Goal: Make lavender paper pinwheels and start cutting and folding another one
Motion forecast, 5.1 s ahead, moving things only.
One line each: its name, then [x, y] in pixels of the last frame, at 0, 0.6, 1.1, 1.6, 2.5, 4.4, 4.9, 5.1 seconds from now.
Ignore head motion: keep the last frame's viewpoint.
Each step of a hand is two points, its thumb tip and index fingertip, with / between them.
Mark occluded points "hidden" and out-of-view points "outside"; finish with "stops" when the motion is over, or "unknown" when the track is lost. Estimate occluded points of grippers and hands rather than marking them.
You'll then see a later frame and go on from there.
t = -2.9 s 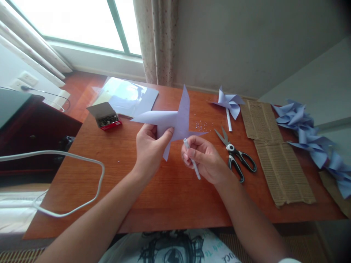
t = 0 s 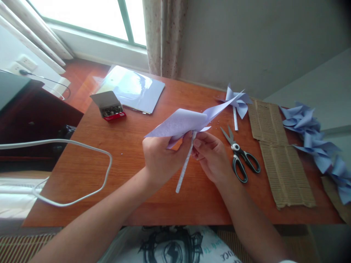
lavender paper pinwheel head: [193, 121] [196, 121] [196, 122] [196, 124] [203, 117] [207, 119] [195, 126] [189, 124]
rolled paper stick: [185, 164] [186, 162] [193, 156] [195, 152] [202, 151] hidden [204, 150] [197, 132]
left hand: [188, 133]/[180, 147] [190, 134]/[180, 150] [189, 134]/[186, 141] [189, 135]/[188, 140] [199, 149]/[191, 118] [192, 169]/[197, 124] [187, 143]/[186, 123] [190, 138]/[180, 117]
right hand: [193, 141]/[193, 141] [192, 141]/[193, 140] [194, 142]/[195, 140] [196, 141]/[196, 142] [204, 131]/[201, 129] [210, 126]/[199, 124] [202, 130]/[197, 133] [198, 134]/[195, 135]

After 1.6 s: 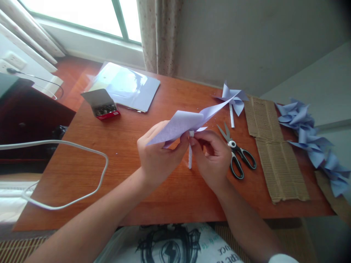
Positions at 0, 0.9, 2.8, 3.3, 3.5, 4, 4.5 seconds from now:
lavender paper pinwheel head: [191, 122] [197, 115] [201, 116] [189, 123] [184, 122] [182, 119] [205, 117]
rolled paper stick: [190, 150] [198, 149] hidden [200, 148] [192, 130] [186, 132] [191, 139]
left hand: [184, 133]/[183, 138] [193, 147]/[184, 115] [185, 168]/[191, 121] [182, 142]/[181, 121] [185, 136]/[175, 115] [183, 128]/[173, 115] [194, 150]/[199, 126]
right hand: [192, 140]/[191, 140] [200, 129]/[197, 127] [205, 124]/[194, 122] [197, 128]/[192, 131] [193, 132]/[190, 133] [188, 135]/[187, 136] [204, 125]/[197, 125]

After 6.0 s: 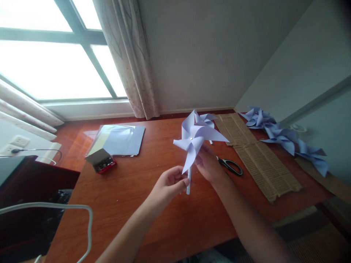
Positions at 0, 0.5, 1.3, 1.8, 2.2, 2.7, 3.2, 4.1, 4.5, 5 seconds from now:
lavender paper pinwheel head: [192, 138] [187, 139] [183, 138] [188, 139] [208, 142] [229, 160] stops
rolled paper stick: [190, 172] [186, 169] [186, 166] [190, 165] [211, 167] [240, 178] [243, 184] stops
black and gray scissors: [223, 163] [218, 163] [187, 166] stops
left hand: [194, 179]/[192, 178] [192, 176]/[188, 175] [192, 175]/[189, 173] [196, 179]/[193, 177] [198, 181]/[196, 178] [196, 181]/[196, 180] [195, 180]/[196, 180] [175, 164]/[174, 176] stops
right hand: [192, 145]/[190, 148] [215, 165]/[214, 156] [190, 168]/[188, 170] [189, 170]/[189, 172] [213, 169]/[212, 174] [243, 184]/[248, 194] [254, 183]/[253, 185] [166, 159]/[159, 165] stops

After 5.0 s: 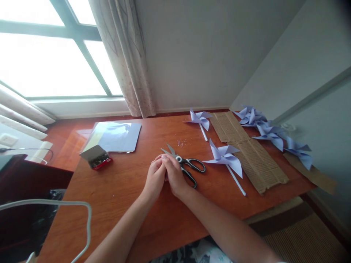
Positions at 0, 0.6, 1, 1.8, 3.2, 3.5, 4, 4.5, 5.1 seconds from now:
rolled paper stick: [235, 178] [235, 178] [235, 178] [235, 178] [235, 178] [235, 178] [235, 178] [236, 178] [232, 171]
black and gray scissors: [183, 161] [183, 161] [183, 161] [163, 166] [123, 172] stops
left hand: [171, 160]/[170, 171] [170, 160]/[170, 171] [170, 159]/[170, 171] [168, 164]/[162, 164] [180, 178]/[188, 176] [180, 178]/[187, 175] [187, 182]/[193, 181] [231, 192]/[232, 182] [224, 187]/[228, 174]
right hand: [163, 156]/[156, 161] [163, 157]/[157, 161] [163, 157]/[156, 161] [174, 163]/[166, 162] [185, 174]/[174, 169] [185, 175]/[174, 170] [226, 165]/[219, 159] [231, 151]/[237, 166] [224, 154]/[224, 153]

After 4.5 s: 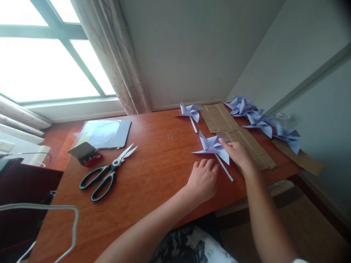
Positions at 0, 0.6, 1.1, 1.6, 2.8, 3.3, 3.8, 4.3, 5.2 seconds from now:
lavender paper pinwheel head: [212, 147] [207, 145] [200, 145] [200, 149] [211, 153] [226, 152] [234, 157] [295, 165] [303, 147]
rolled paper stick: [224, 167] [219, 160] [209, 166] [210, 168] [205, 180] [142, 151] [114, 154] [120, 152] [120, 152]
left hand: [217, 179]/[219, 170] [211, 175]/[215, 163] [202, 161]/[205, 163] [206, 161]/[208, 159] [207, 167]/[212, 168] [150, 150]/[152, 148] [118, 151]/[117, 149] [187, 158]/[191, 157] [290, 150]/[286, 150]
right hand: [218, 141]/[225, 155] [210, 144]/[212, 144] [204, 145]/[207, 144] [204, 149]/[209, 144] [213, 152]/[214, 147] [229, 152]/[230, 146] [237, 158]/[237, 153] [295, 169]/[299, 165] [299, 150]/[296, 143]

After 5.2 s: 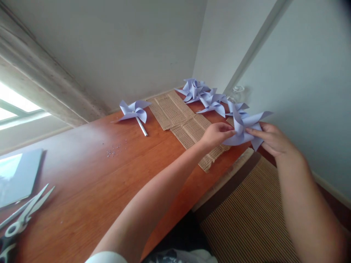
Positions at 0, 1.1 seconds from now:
lavender paper pinwheel head: [245, 128] [262, 122]
left hand: [237, 133]/[234, 133] [230, 118]/[229, 119]
right hand: [244, 130]/[242, 122] [261, 121]/[263, 118]

